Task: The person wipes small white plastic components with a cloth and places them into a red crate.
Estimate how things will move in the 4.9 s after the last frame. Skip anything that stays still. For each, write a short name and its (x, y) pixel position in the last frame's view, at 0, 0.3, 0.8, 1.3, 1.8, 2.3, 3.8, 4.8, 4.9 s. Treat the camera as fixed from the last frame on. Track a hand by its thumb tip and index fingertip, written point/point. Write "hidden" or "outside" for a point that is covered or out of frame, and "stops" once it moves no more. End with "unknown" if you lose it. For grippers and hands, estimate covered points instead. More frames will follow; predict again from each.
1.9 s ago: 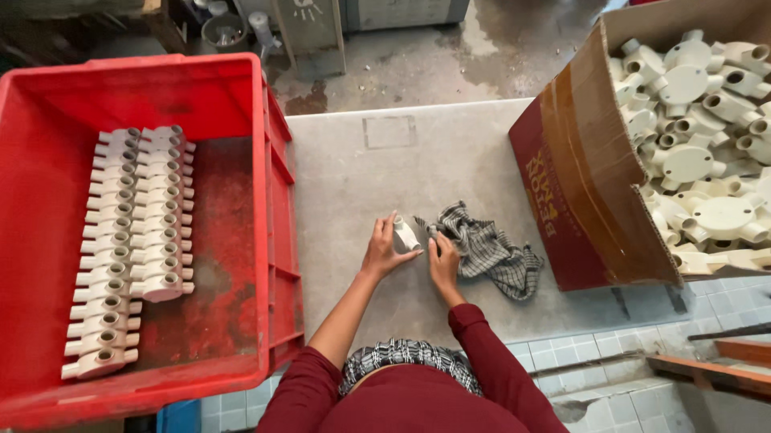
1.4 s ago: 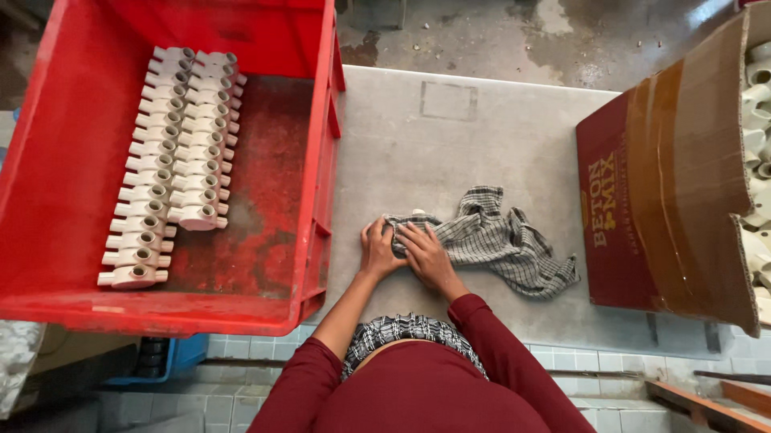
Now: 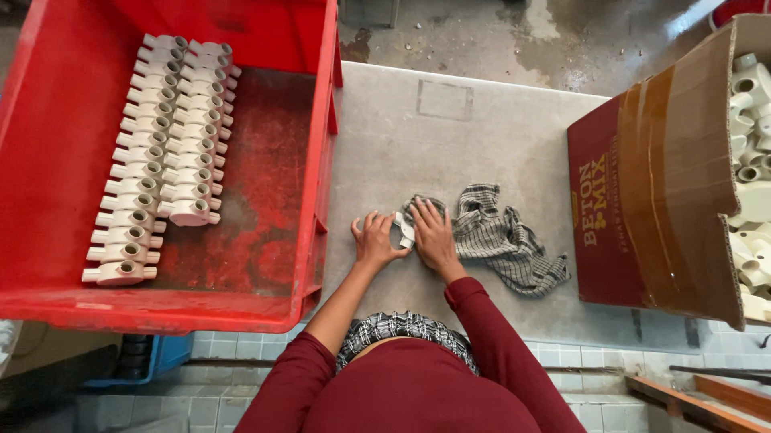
right hand: (415, 225)/(408, 204) (420, 247)/(408, 230) (433, 236)/(435, 229) (402, 245)/(394, 224) (438, 243)/(436, 234) (403, 242)/(395, 229) (432, 237)/(428, 223) (461, 239)/(448, 233) (462, 228)/(453, 218)

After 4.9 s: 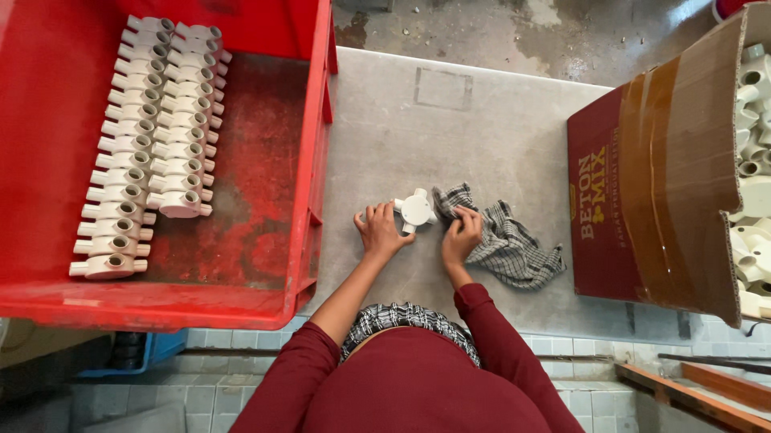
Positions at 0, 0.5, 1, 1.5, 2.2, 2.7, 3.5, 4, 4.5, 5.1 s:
white plastic junction box: (416, 210) (412, 209) (412, 211) (403, 213) (418, 213) (409, 210) (244, 140) (167, 192) (149, 230) (177, 225)
grey checkered cloth: (506, 242) (489, 236) (493, 234) (495, 230) (512, 235) (488, 233) stops
left hand: (413, 236)/(393, 204) (411, 239)/(393, 207) (407, 238)/(391, 204) (409, 240)/(391, 203) (408, 238)/(398, 196) (408, 215)/(389, 194) (215, 181)/(182, 138) (88, 183)/(110, 176) (61, 189)/(105, 209) (102, 183)/(141, 207)
right hand: (460, 220)/(451, 211) (412, 240)/(401, 222) (426, 216)/(423, 197) (404, 209)/(399, 198) (453, 226)/(454, 211) (406, 219)/(425, 196) (281, 159)/(299, 108) (186, 164)/(188, 169) (179, 202)/(185, 201) (209, 213)/(215, 215)

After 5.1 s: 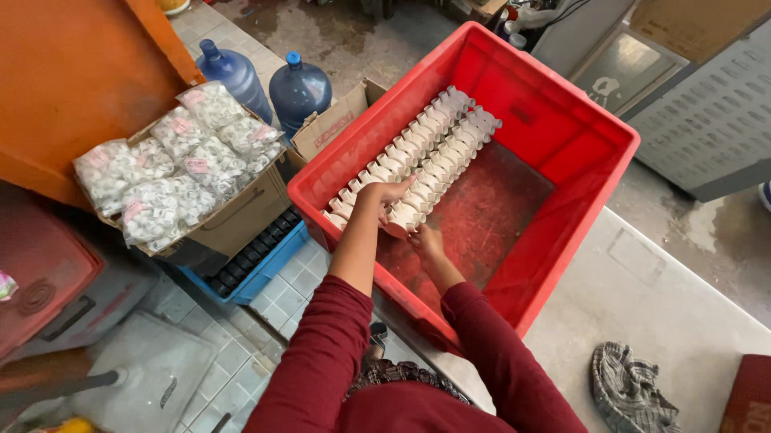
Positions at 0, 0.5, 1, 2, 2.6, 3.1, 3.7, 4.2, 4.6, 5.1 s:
left hand: (414, 173)/(398, 196) (412, 178)/(390, 196) (420, 210)/(395, 212) outside outside outside outside outside outside outside
right hand: (415, 225)/(414, 229) (412, 223)/(408, 228) (412, 227)/(415, 229) outside outside outside outside outside outside outside

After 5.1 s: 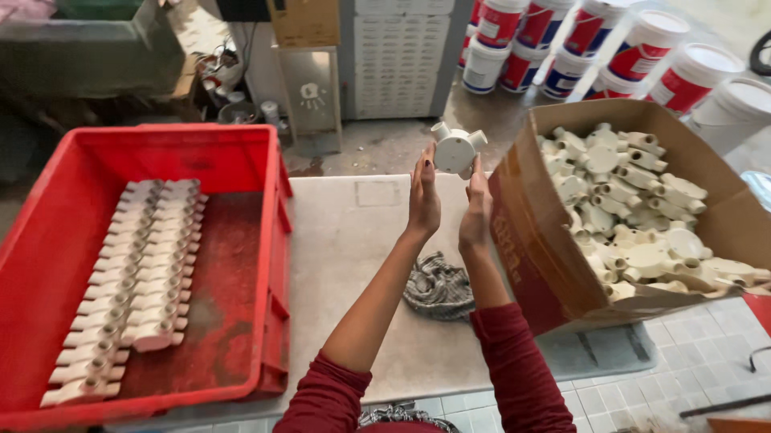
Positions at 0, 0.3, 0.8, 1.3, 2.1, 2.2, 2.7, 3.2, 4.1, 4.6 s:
white plastic junction box: (454, 153) (388, 195) (370, 265) (374, 293) (364, 297) (364, 296) (363, 293) (370, 296) (375, 293) (374, 290)
grey checkered cloth: (440, 289) (440, 289) (440, 289) (440, 289) (421, 277) (416, 276) (418, 275) (439, 281) (454, 286) (435, 281)
left hand: (428, 162)/(433, 142) (362, 209)/(367, 190) (346, 262)/(352, 258) (359, 282)/(363, 281) (364, 312)/(358, 278) (364, 313)/(358, 278) (363, 313)/(360, 279) (369, 309)/(362, 278) (369, 310)/(363, 278) (360, 306)/(360, 281)
right hand: (475, 173)/(478, 154) (409, 210)/(408, 191) (384, 263)/(381, 260) (383, 290)/(380, 294) (363, 290)/(356, 278) (363, 305)/(353, 291) (373, 309)/(364, 301) (365, 280)/(367, 275) (402, 272)/(401, 268) (366, 311)/(357, 299)

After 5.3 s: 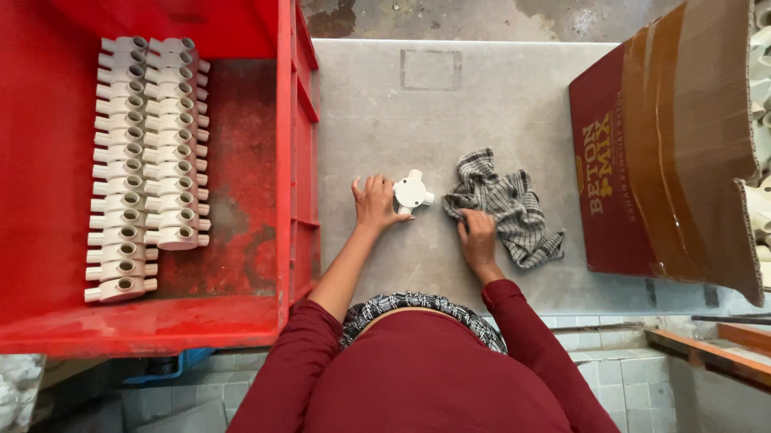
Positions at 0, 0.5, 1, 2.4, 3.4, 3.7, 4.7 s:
grey checkered cloth: (506, 207) (486, 218) (499, 218) (492, 211) (490, 211) (482, 211) (495, 207)
right hand: (461, 220)/(459, 212) (413, 214)/(424, 204) (447, 182)/(453, 175) (434, 203)/(431, 194) (432, 183)/(433, 178) (412, 191)/(409, 179) (465, 193)/(457, 185)

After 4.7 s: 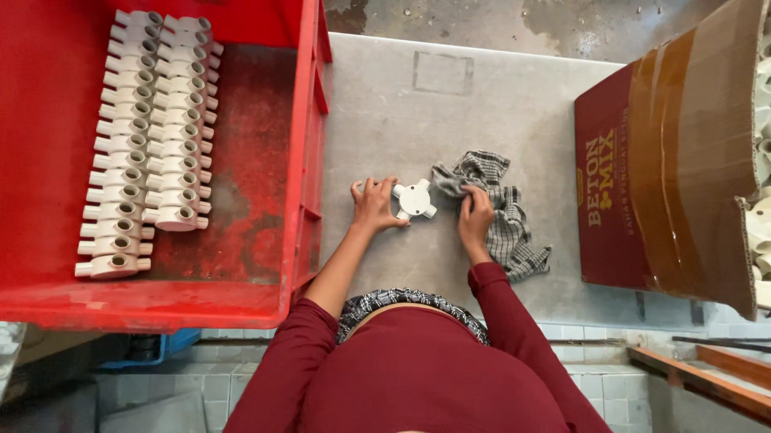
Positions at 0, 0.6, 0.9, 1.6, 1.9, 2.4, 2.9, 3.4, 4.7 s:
white plastic junction box: (414, 200) (420, 200) (422, 202) (428, 205) (432, 189) (404, 213) (399, 220) (403, 218) (405, 217)
grey checkered cloth: (499, 212) (510, 217) (487, 207) (515, 230) (515, 230) (500, 228) (472, 227) stops
left hand: (405, 224)/(396, 181) (414, 226)/(402, 185) (409, 224)/(395, 185) (436, 220)/(426, 183) (445, 212)/(429, 164) (400, 244)/(386, 200) (401, 249)/(394, 207) (400, 247)/(391, 200) (406, 245)/(389, 202)
right hand: (470, 196)/(463, 187) (454, 214)/(455, 210) (410, 208)/(404, 196) (470, 222)/(472, 203) (469, 217)/(470, 210) (438, 200)/(442, 201) (400, 237)/(404, 238) (415, 221)/(413, 217) (413, 226)/(404, 222)

